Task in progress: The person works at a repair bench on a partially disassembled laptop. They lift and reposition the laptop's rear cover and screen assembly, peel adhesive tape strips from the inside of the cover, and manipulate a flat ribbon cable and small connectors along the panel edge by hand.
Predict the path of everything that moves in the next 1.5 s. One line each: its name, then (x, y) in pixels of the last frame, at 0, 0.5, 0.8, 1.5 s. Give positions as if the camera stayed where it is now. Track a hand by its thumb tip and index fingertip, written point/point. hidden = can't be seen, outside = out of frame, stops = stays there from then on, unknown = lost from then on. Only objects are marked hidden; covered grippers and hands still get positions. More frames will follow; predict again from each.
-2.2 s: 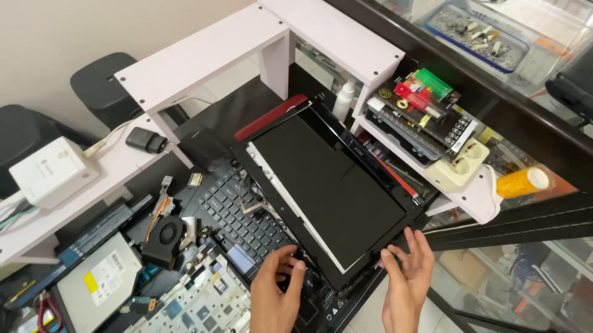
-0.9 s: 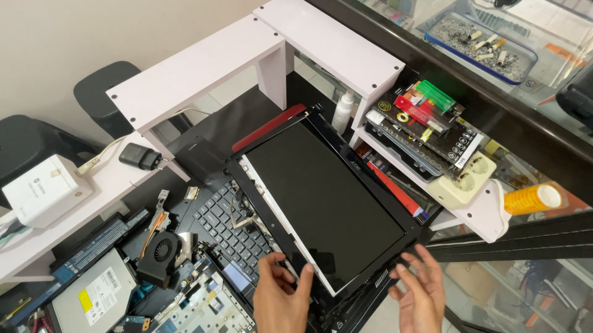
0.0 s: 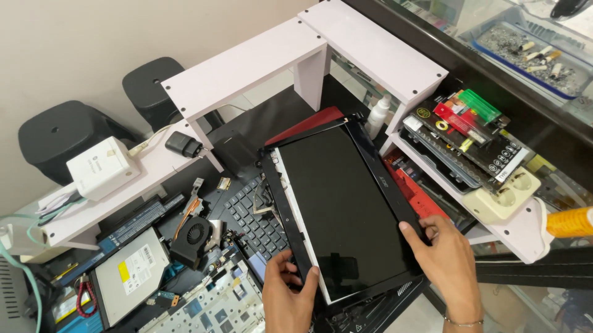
black screen bezel frame: (309, 132) (313, 139) (315, 145) (322, 148)
LCD screen panel: (341, 211) (334, 220) (331, 234) (335, 238)
laptop screen rear cover: (337, 216) (331, 224) (328, 237) (332, 241)
display ribbon cable with yellow tape: (263, 209) (255, 210) (250, 217) (252, 222)
left hand: (318, 268)/(288, 251) (306, 270)/(268, 251) (290, 286)/(264, 277) (290, 299)/(270, 279)
right hand: (405, 225)/(426, 225) (388, 250)/(410, 254) (383, 268)/(408, 260) (387, 276)/(409, 260)

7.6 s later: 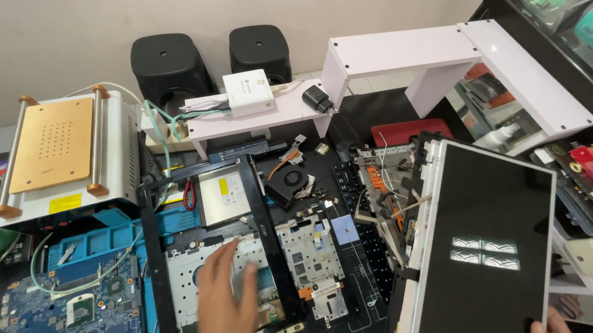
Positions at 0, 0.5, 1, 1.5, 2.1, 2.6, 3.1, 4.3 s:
LCD screen panel: hidden hidden hidden (454, 258) (450, 251) (445, 247) (395, 244) (253, 279)
laptop screen rear cover: hidden hidden hidden (446, 256) (442, 249) (437, 246) (387, 244) (242, 284)
display ribbon cable with yellow tape: hidden hidden hidden (361, 246) (358, 239) (352, 244) (299, 244) (164, 299)
thin black wire: hidden hidden (343, 172) (315, 162) (316, 145) (281, 70) (197, 143) outside
left hand: (249, 268)/(233, 242) (336, 194)/(328, 171) (310, 167)/(310, 176) (304, 166)/(305, 180) (316, 146)/(318, 150) (274, 126)/(279, 81) (108, 258)/(66, 198) outside/(177, 323)

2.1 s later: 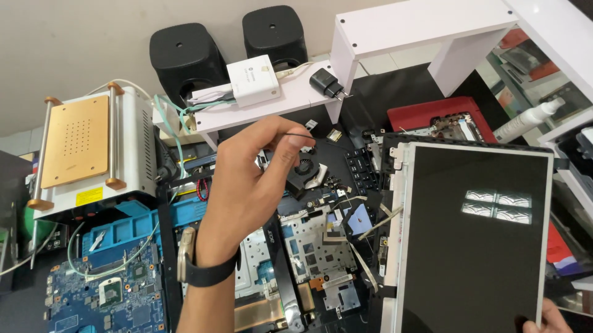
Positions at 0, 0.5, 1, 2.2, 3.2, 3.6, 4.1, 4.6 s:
LCD screen panel: (474, 242) (469, 238) (411, 234) (263, 267) (255, 274) (256, 276) (301, 249) (382, 217)
laptop screen rear cover: (465, 240) (459, 237) (402, 234) (253, 271) (244, 280) (238, 273) stops
display ribbon cable with yellow tape: (374, 228) (368, 233) (311, 233) (179, 283) (180, 293) (208, 256) stops
thin black wire: (301, 136) (233, 55) (183, 135) outside stops
left hand: (302, 137)/(306, 141) (221, 121)/(206, 70) (83, 255)/(40, 198) (200, 322)/(191, 307) (224, 331)/(218, 312) outside/(214, 315) (256, 313)/(249, 282) (335, 281)/(327, 252)
right hand: (523, 313)/(524, 304) (519, 310)/(522, 297) (471, 302)/(472, 275) (315, 281)/(319, 259) (297, 284)/(307, 262) (301, 282)/(309, 264) (357, 262)/(357, 241) (435, 240)/(438, 219)

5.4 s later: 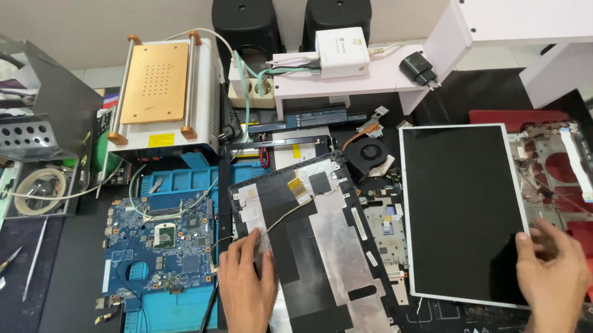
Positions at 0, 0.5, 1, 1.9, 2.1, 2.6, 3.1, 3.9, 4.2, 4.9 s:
display ribbon cable with yellow tape: (273, 225) (288, 248) (338, 262) (361, 291) (359, 292) (362, 293) (366, 294) (367, 271) (364, 257) (347, 229)
left hand: (267, 253)/(255, 232) (274, 261)/(274, 253) (330, 297)/(332, 281) (262, 300)/(259, 287) (260, 304)/(258, 294) (271, 308)/(265, 293) (284, 312)/(282, 295) (377, 309)/(378, 273) (372, 312)/(373, 278) (369, 309)/(368, 284)
right hand: (525, 239)/(542, 227) (408, 245)/(413, 228) (343, 265)/(330, 268) (387, 273)/(374, 267) (383, 278)/(370, 269) (389, 301)/(382, 276) (404, 326)/(403, 297) (409, 326)/(406, 309) (381, 260)/(383, 246) (348, 205)/(354, 203)

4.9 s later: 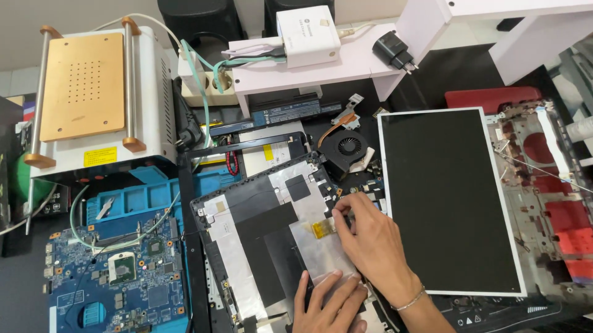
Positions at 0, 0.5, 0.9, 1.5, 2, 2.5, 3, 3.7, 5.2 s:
display ribbon cable with yellow tape: (334, 231) (348, 238) stops
left hand: (365, 317)/(362, 290) (359, 314)/(360, 288) (354, 314)/(360, 290) (354, 311)/(359, 289) (354, 310)/(359, 291) (354, 306)/(360, 291) (358, 308)/(360, 294) stops
right hand: (336, 214)/(341, 210) (346, 209)/(347, 195) (346, 209)/(345, 197) (343, 214)/(343, 200) (340, 216)/(337, 203) stops

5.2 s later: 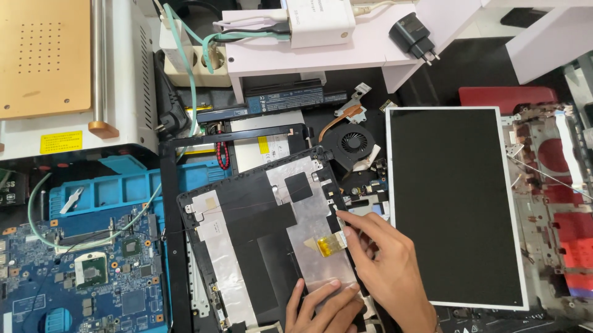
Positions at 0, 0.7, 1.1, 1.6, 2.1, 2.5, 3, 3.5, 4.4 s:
display ribbon cable with yellow tape: (345, 250) (348, 250) (344, 253) (346, 256) (353, 257) (353, 259) (360, 261) (378, 262) (370, 276)
left hand: (355, 322)/(360, 306) (354, 322)/(359, 304) (352, 321)/(358, 305) (352, 324)/(360, 306) (353, 325)/(360, 308) (353, 326)/(360, 306) (355, 332)/(364, 308) (358, 331)/(362, 308) outside/(370, 306)
right hand: (345, 231)/(340, 211) (351, 231)/(346, 218) (347, 239)/(342, 223) (352, 244)/(348, 227) (362, 244)/(356, 227) (361, 250)/(353, 232) (375, 273)/(367, 247) (394, 280)/(388, 253) (395, 303)/(379, 277)

